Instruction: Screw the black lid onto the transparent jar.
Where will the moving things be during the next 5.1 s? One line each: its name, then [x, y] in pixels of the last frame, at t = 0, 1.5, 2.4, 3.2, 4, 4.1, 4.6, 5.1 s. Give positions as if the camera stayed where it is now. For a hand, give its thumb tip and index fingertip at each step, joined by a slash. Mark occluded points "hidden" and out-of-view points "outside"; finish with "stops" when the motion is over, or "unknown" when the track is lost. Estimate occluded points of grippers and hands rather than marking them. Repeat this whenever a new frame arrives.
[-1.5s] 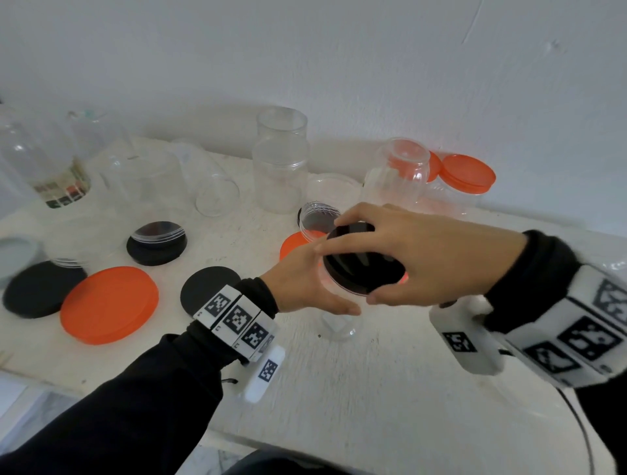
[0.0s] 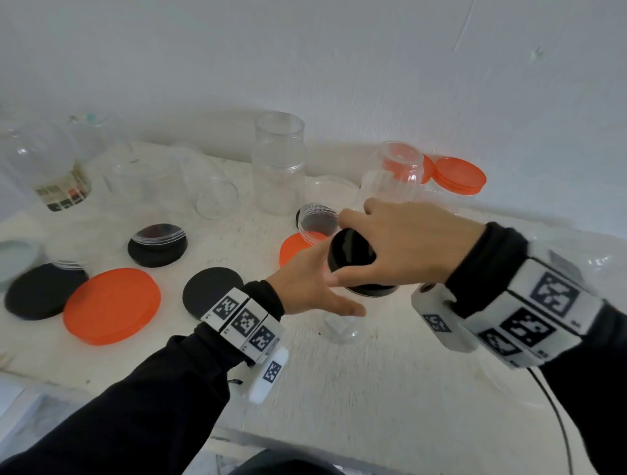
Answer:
black screw lid: [360, 261] [360, 265] outside [546, 174] [536, 168] stops
tall slim clear jar: [346, 308] [343, 310] [558, 174] [516, 202] stops
tall rounded clear jar: [394, 176] [394, 176] [402, 182] [397, 187] [394, 187] [393, 187] [391, 186] [398, 190]
left hand: [369, 311]/[366, 246] [366, 314]/[369, 248] [439, 174]/[422, 137] [435, 177]/[414, 156] [436, 176]/[415, 151] [434, 175]/[414, 151] [439, 175]/[415, 154] [443, 184]/[433, 149]
right hand: [326, 282]/[322, 231] [347, 298]/[316, 233] [608, 169]/outside [534, 186]/[542, 153] [539, 180]/[541, 161] [548, 166]/[548, 139] [572, 326]/[524, 284] [543, 411]/[500, 308]

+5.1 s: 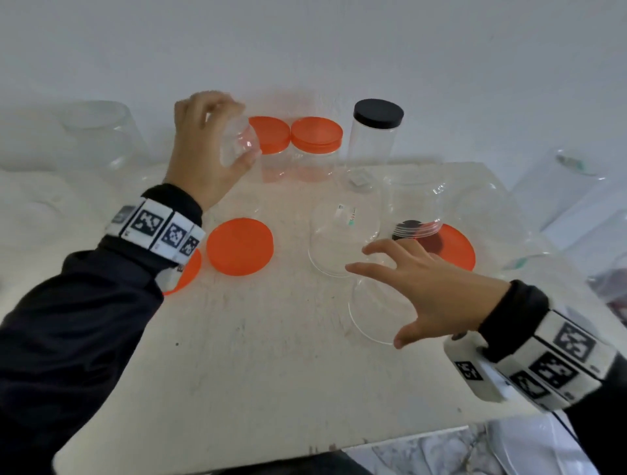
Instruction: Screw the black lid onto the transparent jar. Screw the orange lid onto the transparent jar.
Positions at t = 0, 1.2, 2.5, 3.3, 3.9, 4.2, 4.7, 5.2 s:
orange screw lid: [240, 246] [243, 258] [114, 269] [107, 314] [142, 310] [116, 316] [124, 317] [123, 320]
short clear jar: [386, 304] [324, 285] [204, 285] [167, 325] [171, 334] [179, 335] stops
left hand: [257, 148]/[241, 112] [243, 287]/[267, 231] [115, 319]/[133, 219] [80, 372]/[139, 269] [115, 375]/[128, 262] [130, 356]/[146, 265] [124, 359]/[152, 272] [120, 363]/[157, 271]
right hand: [389, 350]/[341, 262] [320, 341]/[313, 243] [171, 340]/[204, 255] [115, 370]/[137, 282] [135, 378]/[163, 255] [111, 379]/[77, 268] [157, 351]/[60, 294] [162, 344]/[64, 307]

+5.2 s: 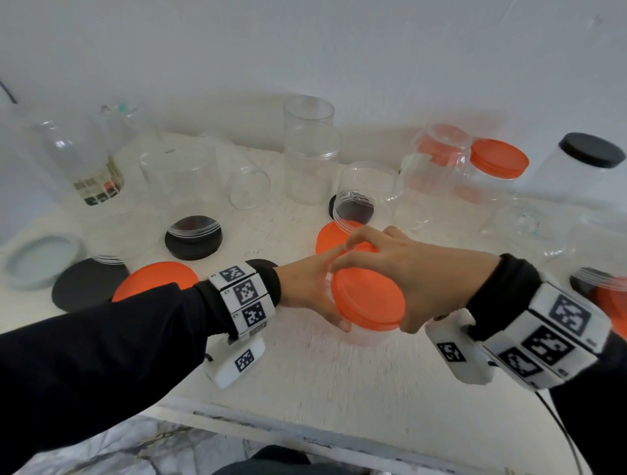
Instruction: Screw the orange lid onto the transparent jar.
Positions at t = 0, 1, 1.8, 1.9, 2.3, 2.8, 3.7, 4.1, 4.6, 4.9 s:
orange screw lid: [369, 294] [369, 293] [368, 293] [369, 291] [364, 295] [362, 298] [367, 293] [491, 256] [578, 154] [543, 159]
short clear jar: [362, 320] [363, 322] [361, 320] [361, 319] [358, 323] [356, 326] [349, 302] [449, 264] [524, 161] [497, 168]
left hand: [354, 330]/[370, 257] [346, 324]/[362, 252] [347, 328]/[363, 256] [346, 326]/[361, 253] [342, 331]/[364, 267] [344, 334]/[368, 266] [354, 339]/[375, 268] [424, 254]/[435, 200] [465, 170]/[468, 120] [453, 176]/[460, 131]
right hand: [401, 325]/[327, 270] [349, 333]/[336, 245] [330, 314]/[346, 250] [336, 313]/[349, 243] [340, 326]/[334, 255] [355, 347]/[328, 263] [353, 343]/[343, 251] [461, 302]/[470, 202] [535, 180]/[602, 112] [508, 180]/[550, 123]

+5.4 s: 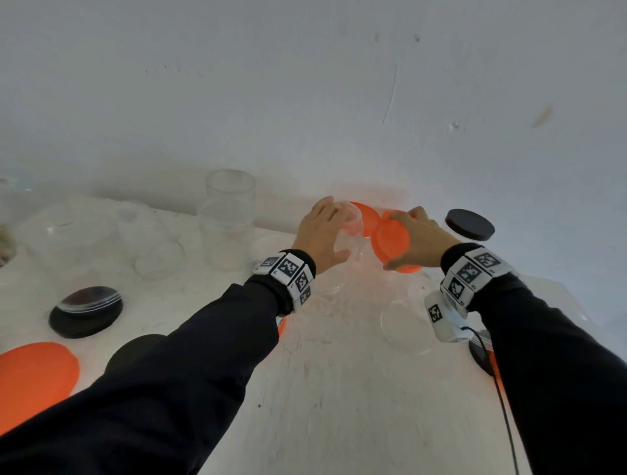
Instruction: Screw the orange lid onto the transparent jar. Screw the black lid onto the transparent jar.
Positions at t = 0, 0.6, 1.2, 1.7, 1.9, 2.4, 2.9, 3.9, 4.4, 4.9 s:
orange screw lid: [397, 242] [389, 256] stops
short clear jar: [372, 262] [373, 279] [382, 283] stops
orange screw lid: [281, 326] [281, 326] [281, 326] [281, 326] [281, 326] [260, 316] [271, 347] [279, 360] [278, 359] [287, 339]
short clear jar: [409, 319] [409, 319] [409, 319] [409, 319] [409, 319] [368, 331] [370, 332] [373, 337] [371, 334] [366, 337]
left hand: [350, 250]/[349, 215] [349, 251]/[345, 216] [347, 250]/[345, 214] [337, 248]/[340, 215] [307, 280]/[313, 264] [265, 347]/[272, 313] [272, 383]/[285, 350] [269, 405]/[307, 341] [271, 407]/[306, 340] [291, 389]/[310, 312]
right hand: [383, 270]/[388, 216] [383, 282]/[373, 232] [392, 293]/[399, 254] [395, 340]/[395, 276] [378, 352]/[367, 292] [353, 350]/[345, 293] [353, 347]/[349, 293] [364, 368]/[365, 301] [364, 366]/[386, 300] [363, 377]/[390, 320]

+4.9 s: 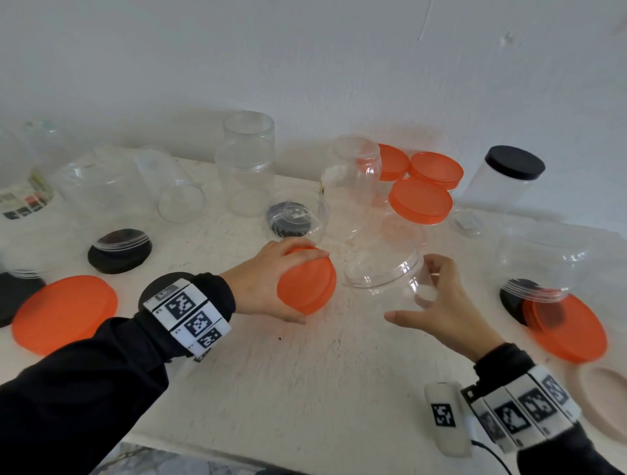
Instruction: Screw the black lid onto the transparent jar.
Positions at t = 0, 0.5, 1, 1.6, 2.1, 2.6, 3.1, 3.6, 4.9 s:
orange screw lid: [307, 280] [329, 268] [367, 286] [378, 294] [356, 290] [354, 296] [357, 297] [359, 299] [361, 302]
short clear jar: [388, 277] [379, 295] [379, 306] [384, 313] [352, 317] [348, 321] [351, 324] [356, 330] [354, 333]
left hand: [310, 324]/[330, 251] [338, 309]/[350, 230] [373, 331]/[385, 253] [375, 346]/[395, 256] [348, 336]/[353, 256] [348, 333]/[357, 264] [348, 334]/[355, 264] [349, 336]/[356, 265] [341, 333]/[351, 273]
right hand: [383, 317]/[415, 262] [376, 337]/[392, 271] [365, 339]/[379, 273] [363, 345]/[380, 264] [349, 340]/[328, 247] [370, 336]/[314, 269] [361, 342]/[314, 265] [359, 341]/[315, 269] [327, 322]/[336, 262]

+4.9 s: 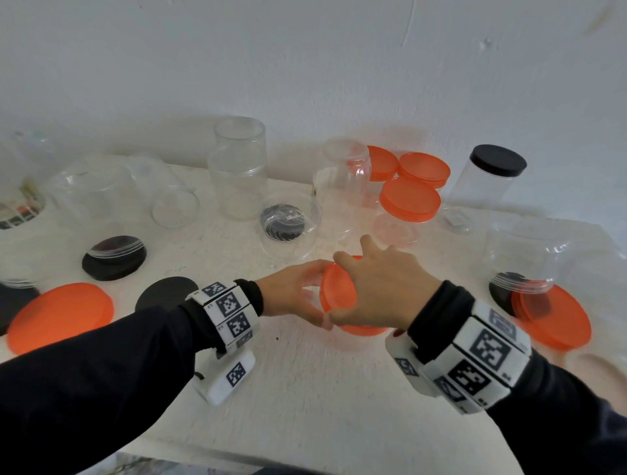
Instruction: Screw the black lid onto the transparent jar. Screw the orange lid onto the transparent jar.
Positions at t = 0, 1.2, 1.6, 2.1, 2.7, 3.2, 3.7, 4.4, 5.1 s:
orange screw lid: [355, 296] [354, 298] [378, 276] [411, 248] [411, 239] [411, 239] [417, 239] stops
short clear jar: [348, 323] [343, 323] [365, 307] [396, 277] [398, 269] [399, 270] [407, 270] stops
wide clear jar: [527, 256] [527, 256] [527, 256] [527, 256] [527, 256] [527, 256] [529, 262] outside outside
large orange lid: [553, 315] [553, 315] [553, 315] [553, 315] [553, 315] [553, 315] [553, 315] [567, 317] [556, 292]
small black lid: [513, 295] [513, 295] [513, 295] [513, 295] [513, 295] [513, 295] [513, 295] [534, 305] [531, 295]
left hand: [337, 330]/[345, 271] [341, 340]/[346, 267] [370, 298]/[364, 250] [409, 263]/[390, 228] [412, 252]/[393, 216] [410, 252]/[388, 218] [430, 249]/[402, 211] [547, 351]/[575, 299] [543, 325]/[551, 266]
right hand: [323, 319]/[330, 261] [342, 340]/[333, 262] [375, 318]/[374, 285] [413, 276]/[417, 261] [415, 273]/[415, 247] [493, 244]/[510, 210] [504, 256]/[524, 213] [626, 280]/outside [617, 268]/outside

